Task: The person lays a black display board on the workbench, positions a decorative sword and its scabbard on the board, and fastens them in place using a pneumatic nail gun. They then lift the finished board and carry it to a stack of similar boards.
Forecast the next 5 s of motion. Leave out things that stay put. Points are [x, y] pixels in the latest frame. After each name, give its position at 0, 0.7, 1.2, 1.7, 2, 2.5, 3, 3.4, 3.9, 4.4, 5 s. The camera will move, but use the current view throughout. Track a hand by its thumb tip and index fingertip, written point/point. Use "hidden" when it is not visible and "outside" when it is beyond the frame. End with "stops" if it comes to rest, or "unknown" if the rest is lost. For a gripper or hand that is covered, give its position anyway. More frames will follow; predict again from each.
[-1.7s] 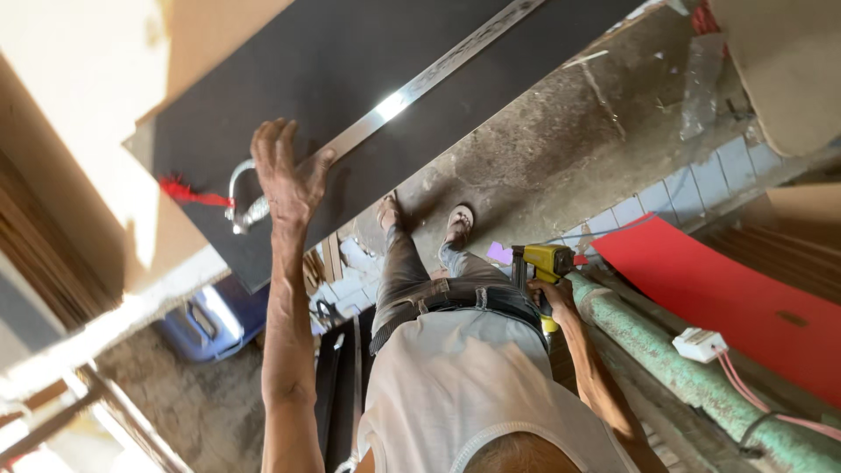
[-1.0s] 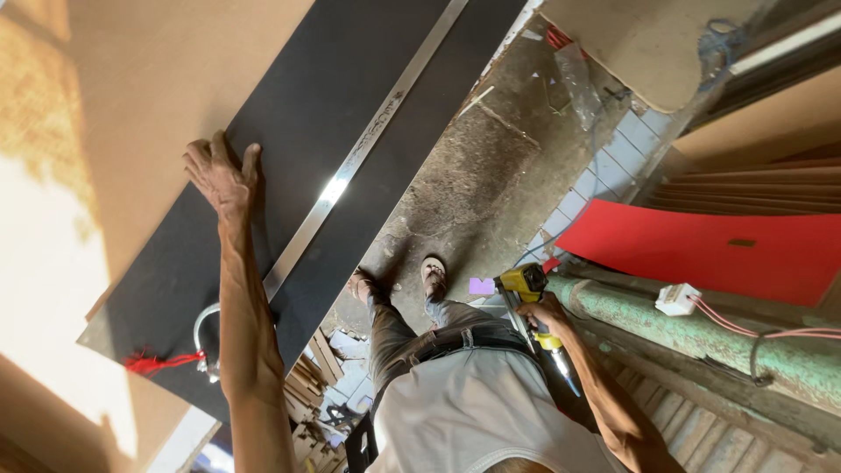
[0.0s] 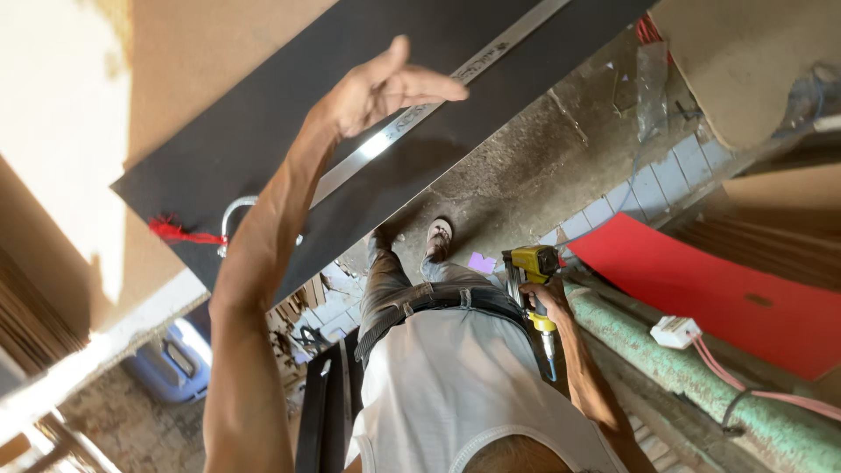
black display board: [440, 66] [440, 66] [419, 98] [418, 96] [422, 96] [424, 97] [424, 94] [399, 90] [366, 52] [332, 46] [326, 44]
silver sword with red tassel: [467, 72] [467, 72] [432, 101] [437, 97] [441, 96] [442, 95] [441, 92] [419, 80] [384, 25] [359, 8] [352, 5]
yellow pneumatic nail gun: [532, 272] [534, 288] [527, 280] [519, 256] [521, 240] [524, 235] [534, 230] [528, 203] [409, 187] [371, 203] [360, 209]
left hand: [396, 40]/[457, 91] [467, 92]/[488, 120] [394, 225]/[333, 179] [368, 235]/[330, 187] [368, 235]/[328, 190] [363, 235]/[325, 191] [346, 242]/[318, 194] [327, 231]/[296, 185] [275, 205]/[252, 141] [261, 194]/[236, 127] [262, 192]/[236, 129]
right hand: [511, 281]/[512, 278] [516, 293]/[520, 292] [511, 295]/[511, 288] [505, 274]/[507, 267] [504, 256]/[511, 247] [507, 251]/[514, 243] [514, 248]/[523, 236] [506, 227]/[506, 221] [400, 222]/[382, 199] [358, 219]/[352, 213] [352, 218]/[347, 215]

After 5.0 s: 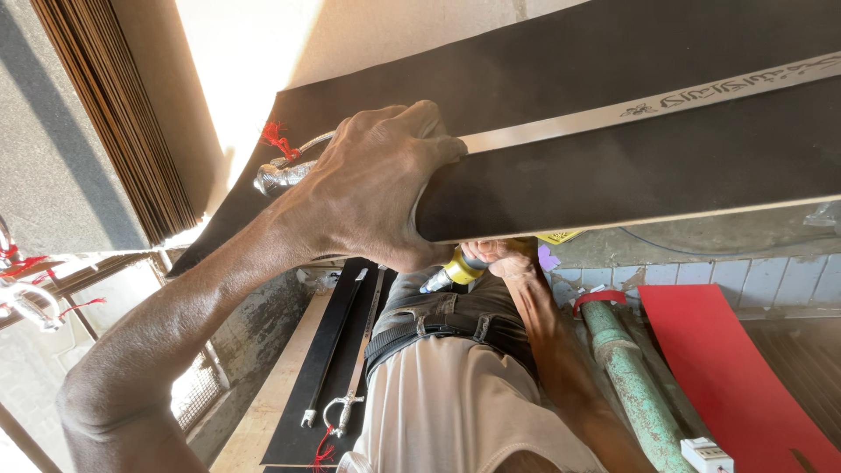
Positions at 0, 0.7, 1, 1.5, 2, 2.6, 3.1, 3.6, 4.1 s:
black display board: [624, 116] [634, 119] [688, 145] [612, 143] [640, 146] [795, 70] [793, 75] [791, 75] [802, 72]
silver sword with red tassel: [703, 92] [710, 98] [707, 147] [615, 155] [634, 154] [796, 59] [787, 73] [784, 75] [794, 72]
yellow pneumatic nail gun: [506, 244] [486, 258] [727, 298] outside outside outside outside [839, 198] [799, 214]
left hand: [448, 254]/[450, 157] [443, 253]/[451, 167] [443, 283]/[459, 201] [533, 250]/[535, 187] [664, 225]/[682, 150] [754, 197]/[829, 52] [754, 214]/[823, 67] [751, 218]/[818, 70] [764, 217]/[831, 72]
right hand: [493, 250]/[488, 243] [499, 258]/[496, 249] [667, 290]/[677, 261] outside outside [824, 209]/[812, 173] [790, 215]/[792, 212] [774, 218]/[776, 214] [774, 223]/[776, 213]

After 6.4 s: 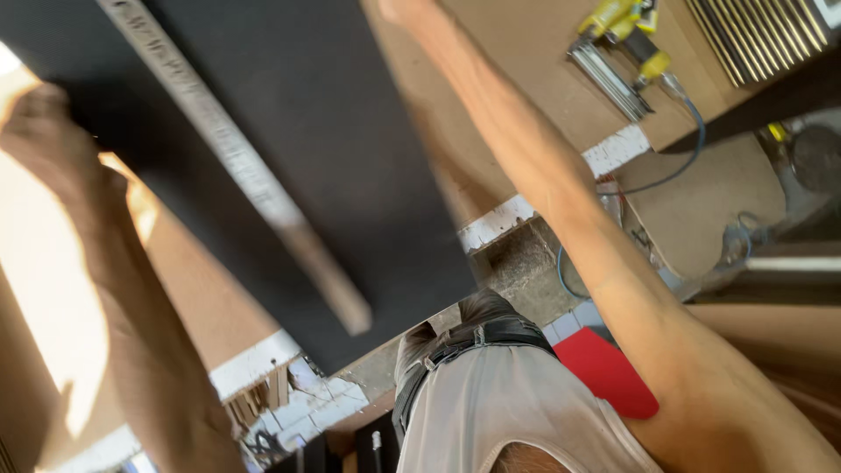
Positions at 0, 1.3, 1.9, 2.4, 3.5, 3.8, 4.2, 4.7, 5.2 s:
black display board: [223, 92] [352, 204] stops
silver sword with red tassel: [184, 85] [340, 175] stops
long black scabbard: hidden outside outside [363, 171] [373, 214] [383, 217] [384, 216] [375, 221] [372, 210]
long silver scabbard tip cap: hidden hidden hidden [96, 219] [154, 330] [169, 336] [157, 346] [129, 366] [77, 363]
short silver scabbard collar: hidden outside hidden hidden [542, 118] [543, 124] hidden hidden hidden
left hand: [55, 87]/[77, 104] [289, 125]/[271, 115] [394, 125]/[384, 89] [275, 155]/[268, 186] [226, 285]/[215, 298] [242, 293]/[229, 299] [205, 281]/[209, 311] [179, 314]/[198, 318] [154, 286]/[158, 310]

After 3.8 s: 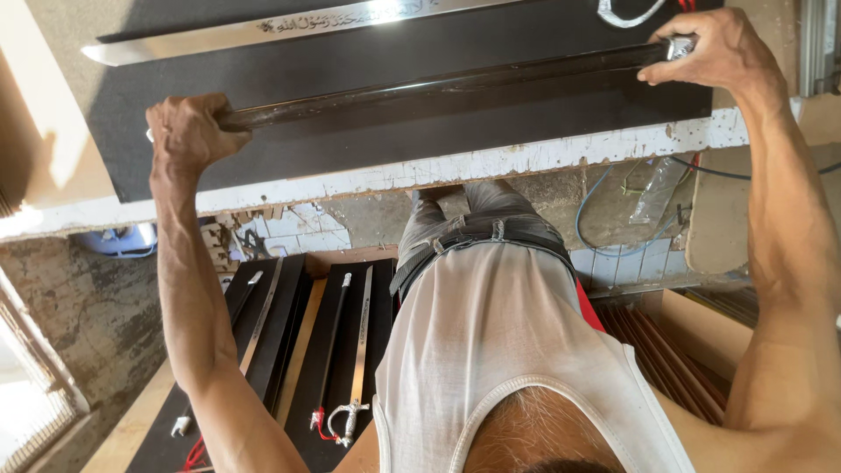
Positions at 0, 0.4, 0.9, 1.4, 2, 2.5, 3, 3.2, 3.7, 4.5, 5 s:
long black scabbard: [427, 88] [428, 90] [415, 93] [416, 76] [314, 25] [329, 100] [322, 96] [325, 71] [335, 69] [292, 115] [299, 78]
long silver scabbard tip cap: [151, 134] [132, 144] [103, 151] [42, 128] [322, 87] hidden hidden hidden hidden [169, 11] outside
left hand: [244, 112]/[228, 114] [200, 84]/[199, 122] [166, 113]/[187, 126] [136, 68]/[140, 101] [321, 91]/[322, 64] [187, 23]/[192, 52] [157, 20]/[164, 48] outside outside outside/[130, 1] outside/[158, 8]
right hand: [641, 77]/[658, 46] [669, 50]/[684, 58] [693, 58]/[710, 56] [709, 42]/[741, 50] [605, 87]/[622, 102] [548, 143]/[574, 166] [538, 128]/[557, 142] [528, 138]/[554, 157] [556, 102]/[574, 107] [528, 177]/[548, 189] [576, 134]/[591, 140]

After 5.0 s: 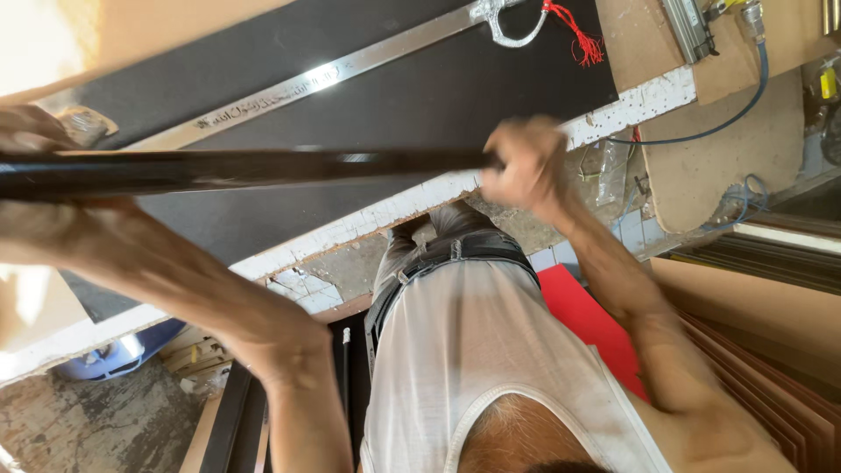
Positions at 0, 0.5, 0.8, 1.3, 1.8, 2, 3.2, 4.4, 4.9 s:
long black scabbard: [210, 171] [32, 166] [75, 247] [370, 254] [404, 266] [413, 265] [444, 272] [455, 275] [454, 276]
long silver scabbard tip cap: [85, 126] hidden hidden hidden hidden [373, 259] [391, 261] [397, 261] [407, 264]
short silver scabbard collar: hidden hidden [591, 147] [487, 123] [479, 119] [486, 123] [536, 141] [555, 141] [545, 155]
left hand: [37, 129]/[59, 145] [71, 282]/[64, 256] [70, 258]/[78, 174] [387, 250]/[391, 234] [421, 273]/[413, 228] [428, 277]/[417, 230] [451, 281]/[451, 236] [461, 285]/[463, 239] [463, 292]/[466, 249]
right hand: [488, 149]/[502, 152] [511, 179]/[519, 187] [586, 133]/[576, 133] [476, 138]/[469, 108] [475, 135]/[464, 107] [482, 137]/[472, 113] [504, 141]/[515, 147] [522, 152]/[533, 153] [509, 175]/[531, 155]

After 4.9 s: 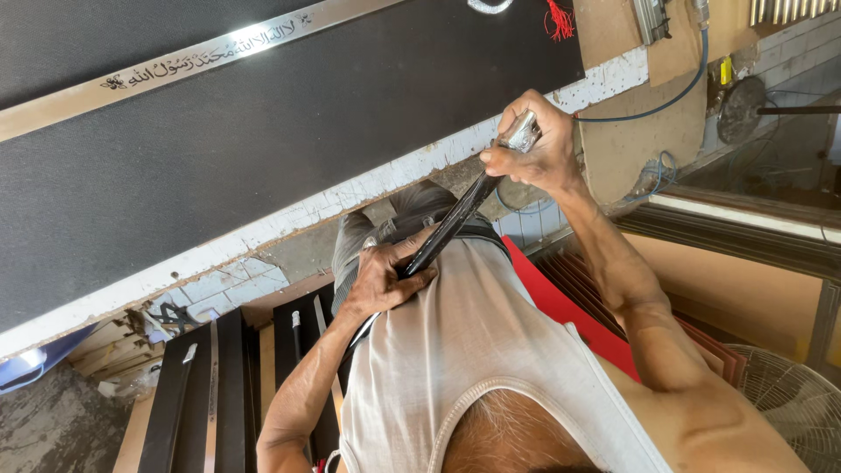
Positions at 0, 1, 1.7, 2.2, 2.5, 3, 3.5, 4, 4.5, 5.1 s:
long black scabbard: [423, 258] [419, 246] [474, 130] [623, 150] [588, 163] [528, 194] [525, 228] [517, 236] [501, 201] [608, 102]
long silver scabbard tip cap: [371, 244] [365, 226] [315, 109] [233, 89] [245, 93] [245, 93] [245, 93] [245, 93] [245, 93] [254, 94]
short silver scabbard collar: [522, 133] [529, 107] outside [422, 75] [374, 96] [383, 80] [391, 104] [418, 140] [383, 142] hidden
left hand: [429, 273]/[433, 228] [421, 256]/[429, 205] [430, 155]/[415, 80] [352, 90]/[340, 52] [393, 101]/[378, 64] [364, 70]/[387, 59] [361, 83]/[386, 87] [398, 119]/[409, 115] [363, 104]/[371, 121] [273, 77]/[261, 44]
right hand: [483, 152]/[506, 132] [505, 132]/[513, 96] outside [409, 114]/[395, 65] [388, 133]/[390, 95] [440, 132]/[423, 125] [409, 135]/[423, 135] [420, 172]/[417, 140] [444, 176]/[445, 187] [629, 32]/[607, 33]

